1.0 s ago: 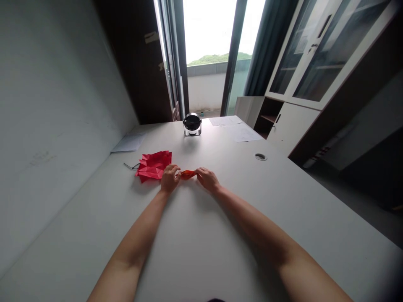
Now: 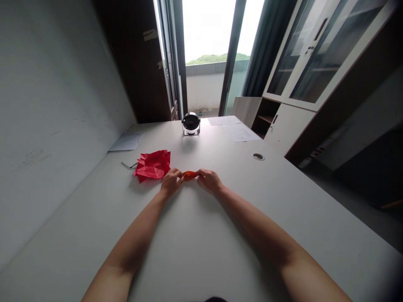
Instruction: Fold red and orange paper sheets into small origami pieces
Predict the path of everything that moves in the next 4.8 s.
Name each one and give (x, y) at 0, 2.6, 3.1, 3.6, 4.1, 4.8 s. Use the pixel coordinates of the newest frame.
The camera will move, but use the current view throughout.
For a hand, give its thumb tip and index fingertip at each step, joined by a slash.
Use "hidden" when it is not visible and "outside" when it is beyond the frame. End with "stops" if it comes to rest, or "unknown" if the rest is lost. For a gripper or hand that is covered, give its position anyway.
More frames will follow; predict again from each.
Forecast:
orange paper sheet: (190, 175) (190, 173) (192, 176) (192, 175) (194, 174) (197, 169)
right hand: (201, 176)/(196, 176) (197, 174)/(198, 176) (201, 169)/(202, 171) (198, 173)/(201, 168) (211, 164)/(211, 167) (215, 162)/(216, 165)

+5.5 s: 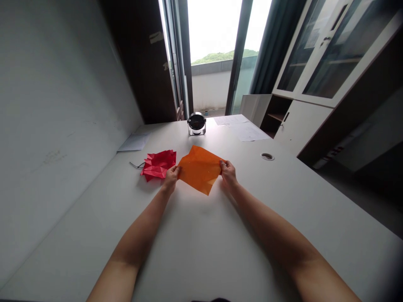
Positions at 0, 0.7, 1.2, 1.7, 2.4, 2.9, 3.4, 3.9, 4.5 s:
orange paper sheet: (200, 169) (159, 162) (158, 165) (148, 172) (146, 170) stops
red paper sheet: (159, 165) (159, 165) (162, 166) (151, 167) (148, 170) stops
left hand: (182, 167)/(182, 168) (144, 169)/(141, 167) (174, 163)/(169, 157) (163, 168)/(158, 163) (192, 181)/(188, 168) (192, 182)/(189, 170) (192, 182)/(189, 170) (192, 184)/(189, 171) (159, 171)/(156, 170)
right hand: (220, 161)/(221, 166) (217, 162)/(217, 167) (216, 163)/(215, 168) (214, 164)/(213, 169) (210, 177)/(209, 166) (209, 182)/(209, 169) (209, 182)/(209, 169) unknown

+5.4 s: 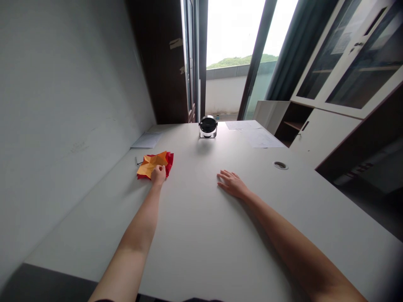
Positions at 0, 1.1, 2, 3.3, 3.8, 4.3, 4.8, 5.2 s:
orange paper sheet: (154, 165) (207, 176) (209, 182) (209, 180) (208, 180) (211, 182) (205, 181) (211, 180)
left hand: (164, 167)/(163, 169) (212, 196)/(212, 196) (202, 186)/(201, 175) (195, 174)/(193, 175) (194, 174)/(194, 176) (203, 186)/(206, 180) (204, 186)/(203, 176) (204, 185)/(200, 175)
right hand: (219, 183)/(218, 176) (228, 170)/(224, 171) (213, 191)/(212, 175) (225, 174)/(224, 174) (225, 174)/(223, 175) (221, 176)/(218, 170) (208, 188)/(208, 177) (221, 180)/(223, 172)

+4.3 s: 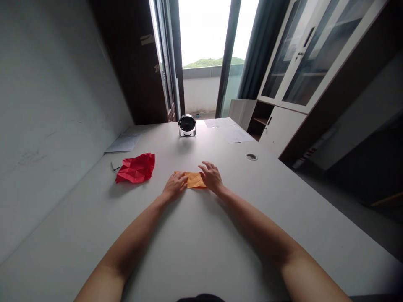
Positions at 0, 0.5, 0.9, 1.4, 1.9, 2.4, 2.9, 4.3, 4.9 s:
left hand: (186, 184)/(188, 178) (187, 184)/(185, 175) (186, 183)/(182, 174) (189, 186)/(190, 177) (179, 179)/(175, 167) (184, 181)/(187, 177) (182, 183)/(188, 178) (183, 186)/(188, 176) (181, 182)/(186, 177)
right hand: (201, 172)/(198, 167) (190, 185)/(190, 175) (203, 176)/(204, 168) (196, 182)/(191, 176) (196, 182)/(191, 176) (196, 182)/(192, 176) (196, 181)/(192, 177) (196, 177)/(194, 175) (199, 177)/(194, 177)

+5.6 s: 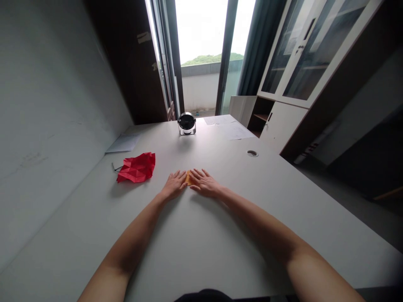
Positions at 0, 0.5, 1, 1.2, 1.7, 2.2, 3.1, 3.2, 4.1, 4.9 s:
left hand: (187, 184)/(189, 174) (189, 186)/(188, 174) (185, 183)/(188, 174) (184, 182)/(189, 175) (184, 178)/(189, 176) (187, 182)/(192, 179) (184, 182)/(186, 175) (183, 183)/(187, 174) (189, 182)/(193, 175) (190, 176)/(185, 167)
right hand: (191, 188)/(189, 174) (196, 182)/(196, 170) (196, 180)/(194, 172) (196, 178)/(194, 172) (196, 180)/(194, 174) (195, 181)/(193, 173) (197, 179)/(195, 169) (194, 183)/(190, 173) (191, 183)/(192, 177) (198, 174)/(196, 173)

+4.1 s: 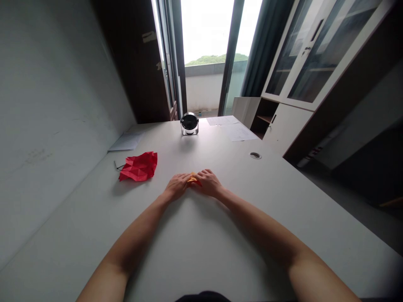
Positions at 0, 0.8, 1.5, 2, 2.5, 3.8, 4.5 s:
left hand: (191, 182)/(194, 176) (192, 177)/(187, 168) (184, 179)/(189, 172) (186, 177)/(189, 171) (187, 183)/(190, 176) (190, 186)/(191, 177) (187, 183)/(188, 181)
right hand: (192, 184)/(194, 178) (200, 175)/(198, 174) (204, 174)/(199, 172) (199, 176)/(195, 174) (196, 182)/(192, 179) (198, 182)/(196, 182) (200, 178)/(201, 178)

